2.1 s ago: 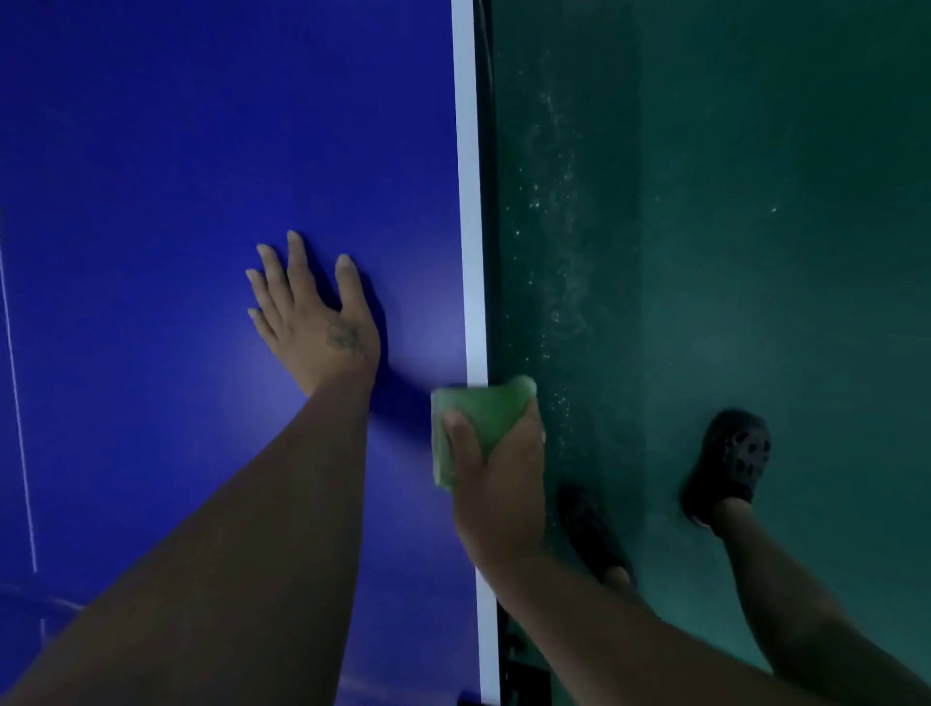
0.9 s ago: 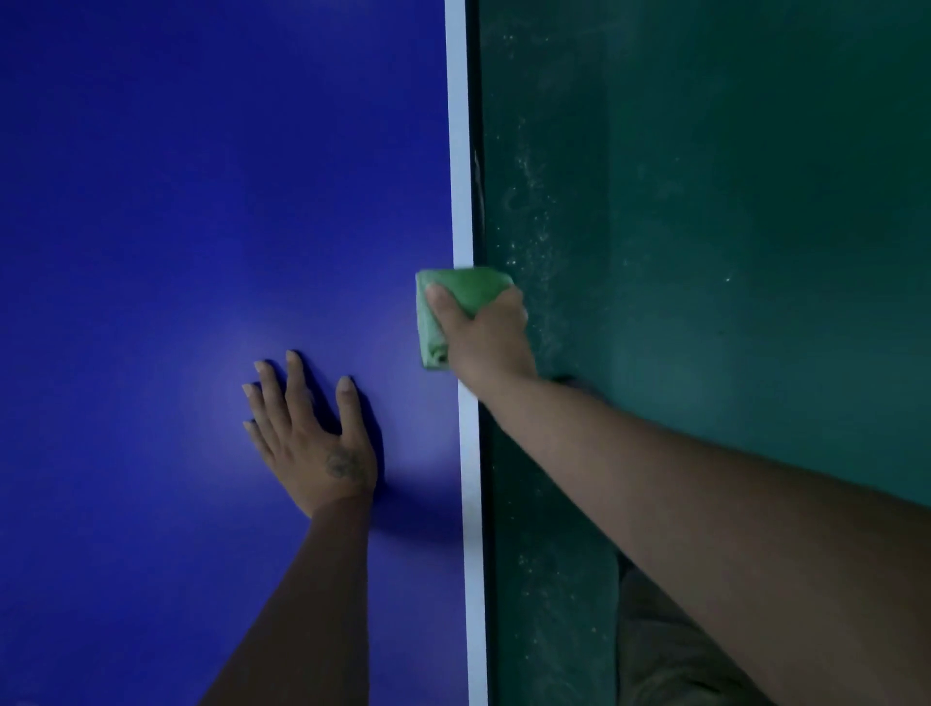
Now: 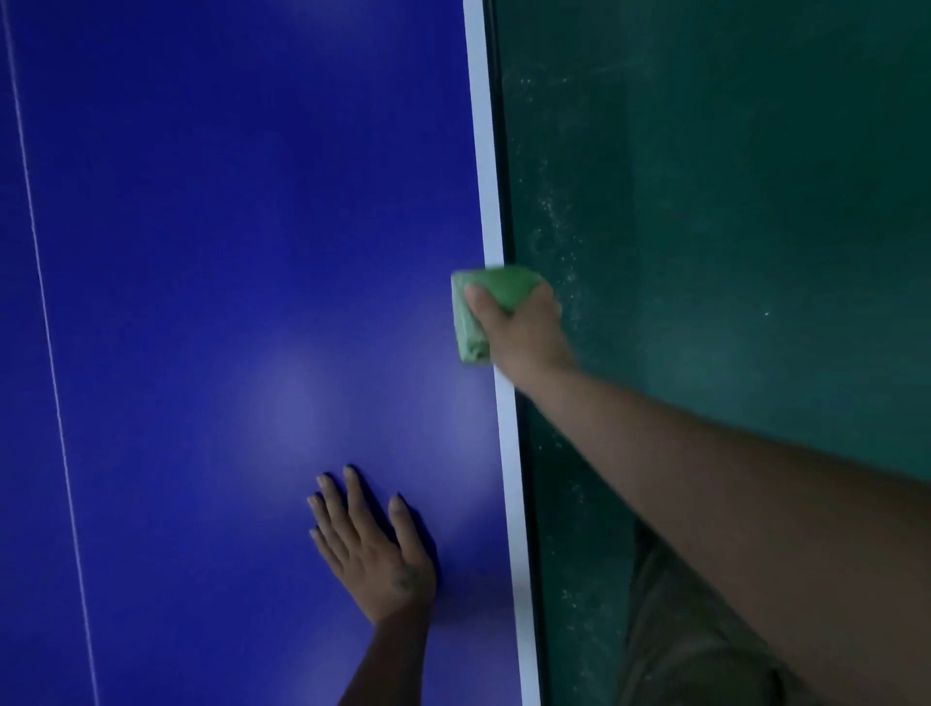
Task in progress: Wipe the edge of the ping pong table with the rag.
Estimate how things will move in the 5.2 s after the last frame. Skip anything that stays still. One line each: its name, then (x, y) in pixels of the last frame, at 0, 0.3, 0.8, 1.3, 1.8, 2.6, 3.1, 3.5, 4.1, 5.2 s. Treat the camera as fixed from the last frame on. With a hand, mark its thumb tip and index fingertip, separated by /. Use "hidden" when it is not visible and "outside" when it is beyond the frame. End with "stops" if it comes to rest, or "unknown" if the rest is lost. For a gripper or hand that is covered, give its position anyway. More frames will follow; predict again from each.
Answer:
folded green rag: (496, 309) (501, 334) (489, 262) (476, 110) (468, 3) outside outside outside outside outside
left hand: (391, 503)/(345, 479) (370, 287)/(313, 275) (355, 81)/(302, 77) (356, 85)/(303, 79) (357, 93)/(309, 85) (356, 93)/(309, 85) outside outside outside outside
right hand: (469, 281)/(523, 277) (473, 322)/(520, 291) (465, 223)/(507, 240) (452, 77)/(502, 93) outside outside outside outside outside outside

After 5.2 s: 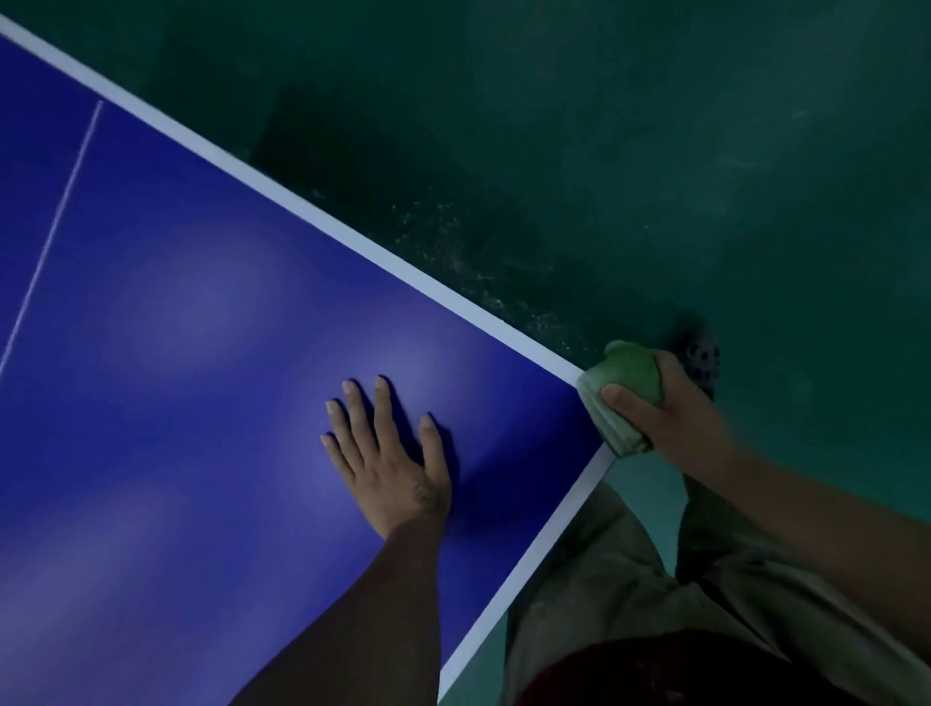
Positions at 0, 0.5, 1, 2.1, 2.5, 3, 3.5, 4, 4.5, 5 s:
folded green rag: (623, 396) (557, 375) (513, 349) (378, 264) (333, 235) (467, 311) (297, 213) (399, 269) (180, 139) (301, 207)
left hand: (415, 418)/(368, 384) (337, 369)/(284, 389) (339, 368)/(285, 385) (342, 367)/(287, 386) (341, 365)/(287, 385) (342, 367)/(288, 387) (342, 369)/(289, 390) (153, 194)/(110, 231) (127, 186)/(86, 223) (128, 190)/(87, 224)
right hand: (604, 383)/(627, 354) (535, 373)/(555, 332) (496, 352)/(512, 308) unknown

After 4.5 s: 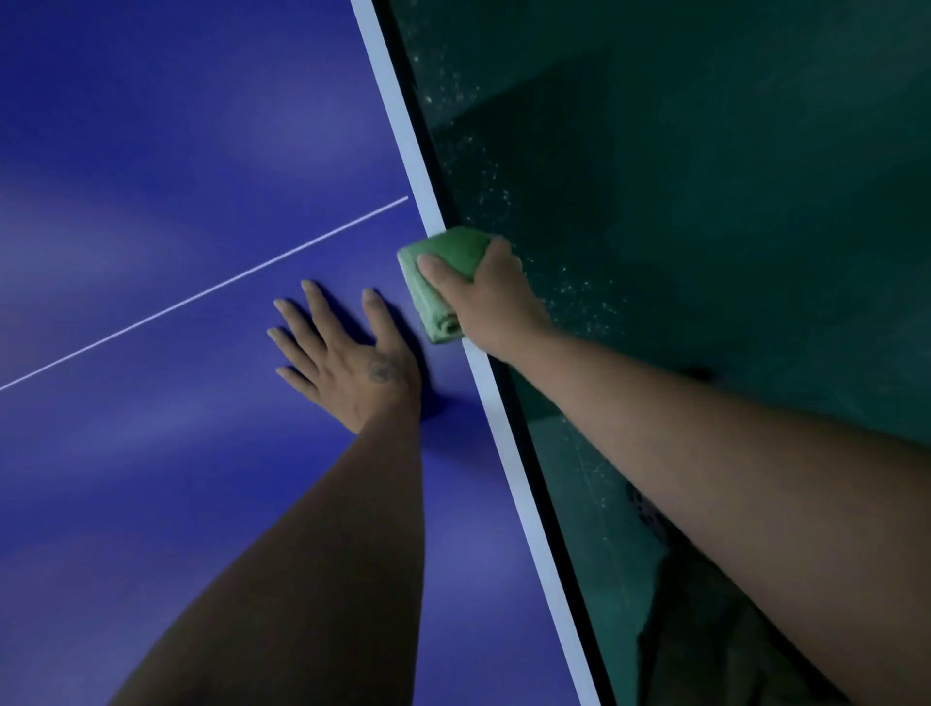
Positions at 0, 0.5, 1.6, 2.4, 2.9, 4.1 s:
folded green rag: (447, 278) (516, 484) (436, 233) (443, 252) outside outside
left hand: (365, 298)/(300, 291) (363, 304)/(301, 296) (358, 308)/(302, 295) (255, 32)/(200, 30) outside outside
right hand: (422, 258)/(476, 248) (488, 479)/(531, 424) (402, 216)/(458, 200) (408, 222)/(472, 210) outside outside

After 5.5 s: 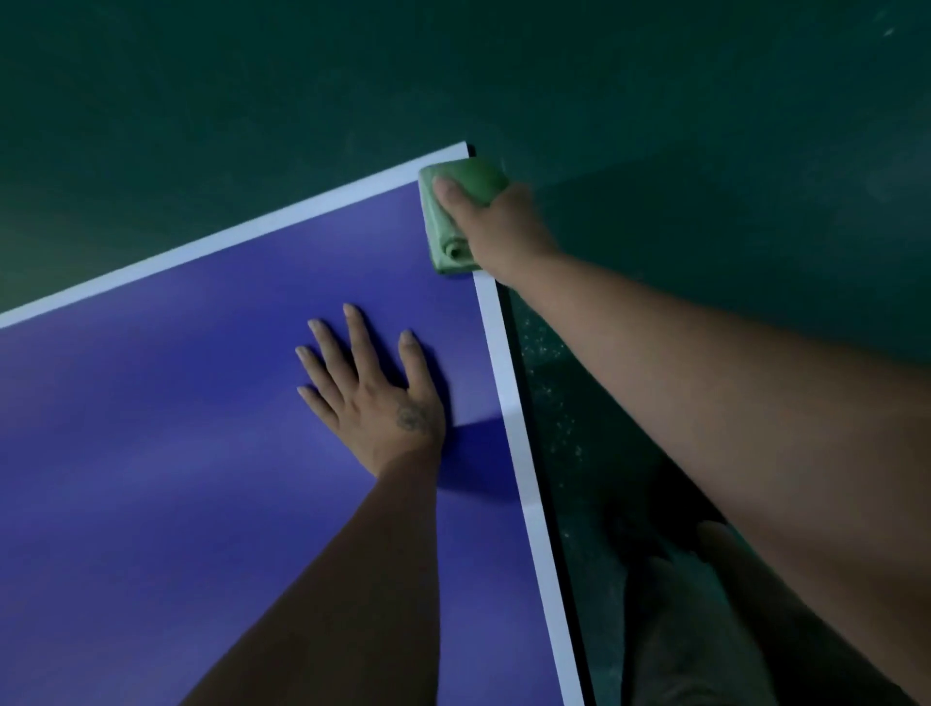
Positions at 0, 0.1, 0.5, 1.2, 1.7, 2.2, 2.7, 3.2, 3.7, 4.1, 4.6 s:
folded green rag: (464, 210) (468, 238) (516, 455) (490, 325) (465, 201) (474, 167) (462, 137) (327, 223) (391, 169) (252, 250) (266, 225)
left hand: (401, 340)/(341, 314) (402, 341)/(341, 314) (395, 344)/(339, 317) (394, 347)/(341, 321) (387, 349)/(334, 325) (307, 321)/(274, 362) (299, 317)/(270, 362) (301, 315)/(271, 362) (298, 313)/(273, 361) (306, 320)/(279, 368) (319, 328)/(292, 373)
right hand: (434, 173)/(484, 195) (442, 209)/(491, 222) (490, 438)/(539, 408) (449, 296)/(518, 297) (437, 178)/(486, 177) (433, 164)/(464, 145) (419, 120)/(447, 157) (290, 228)/(321, 199) (352, 169)/(380, 157) (214, 257)/(249, 228) (211, 235)/(276, 217)

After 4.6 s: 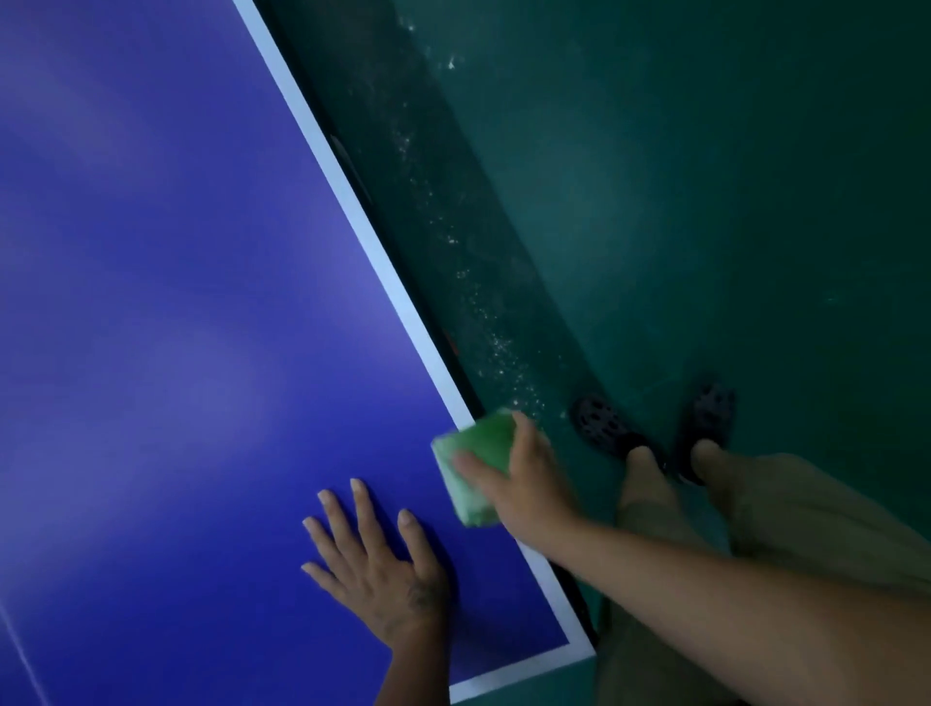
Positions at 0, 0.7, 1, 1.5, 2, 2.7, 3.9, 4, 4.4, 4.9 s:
folded green rag: (479, 464) (478, 459) (411, 336) (378, 260) (337, 185) (336, 186) outside outside outside outside
left hand: (399, 517)/(350, 489) (271, 247)/(216, 243) (263, 241)/(208, 239) (266, 244)/(211, 238) (263, 241)/(210, 241) (262, 250)/(217, 248) outside outside outside outside
right hand: (446, 452)/(500, 409) (454, 449)/(497, 395) (370, 309)/(436, 295) (342, 242)/(404, 225) (293, 159)/(362, 156) (290, 151)/(371, 164) outside outside outside outside

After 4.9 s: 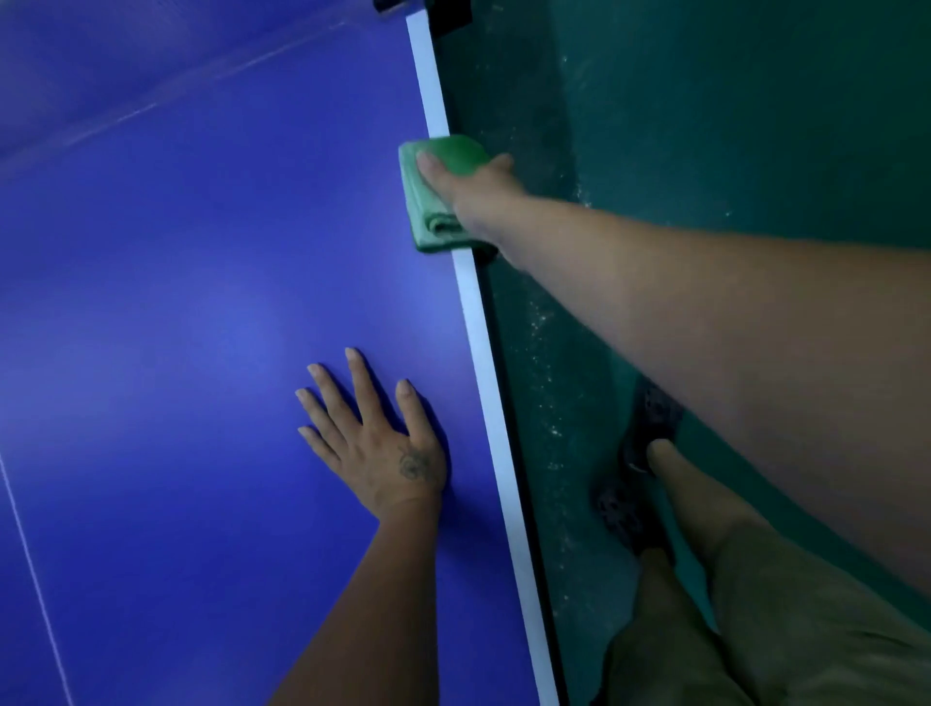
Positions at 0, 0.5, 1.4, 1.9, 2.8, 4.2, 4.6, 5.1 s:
folded green rag: (447, 191) (478, 360) (454, 194) (438, 103) outside outside outside outside
left hand: (395, 388)/(343, 360) (336, 98)/(269, 88) (341, 92)/(275, 80) (327, 112)/(269, 104) outside outside outside outside
right hand: (413, 150)/(483, 167) (452, 346)/(512, 303) (427, 153)/(490, 163) (409, 81)/(460, 73) outside outside outside outside

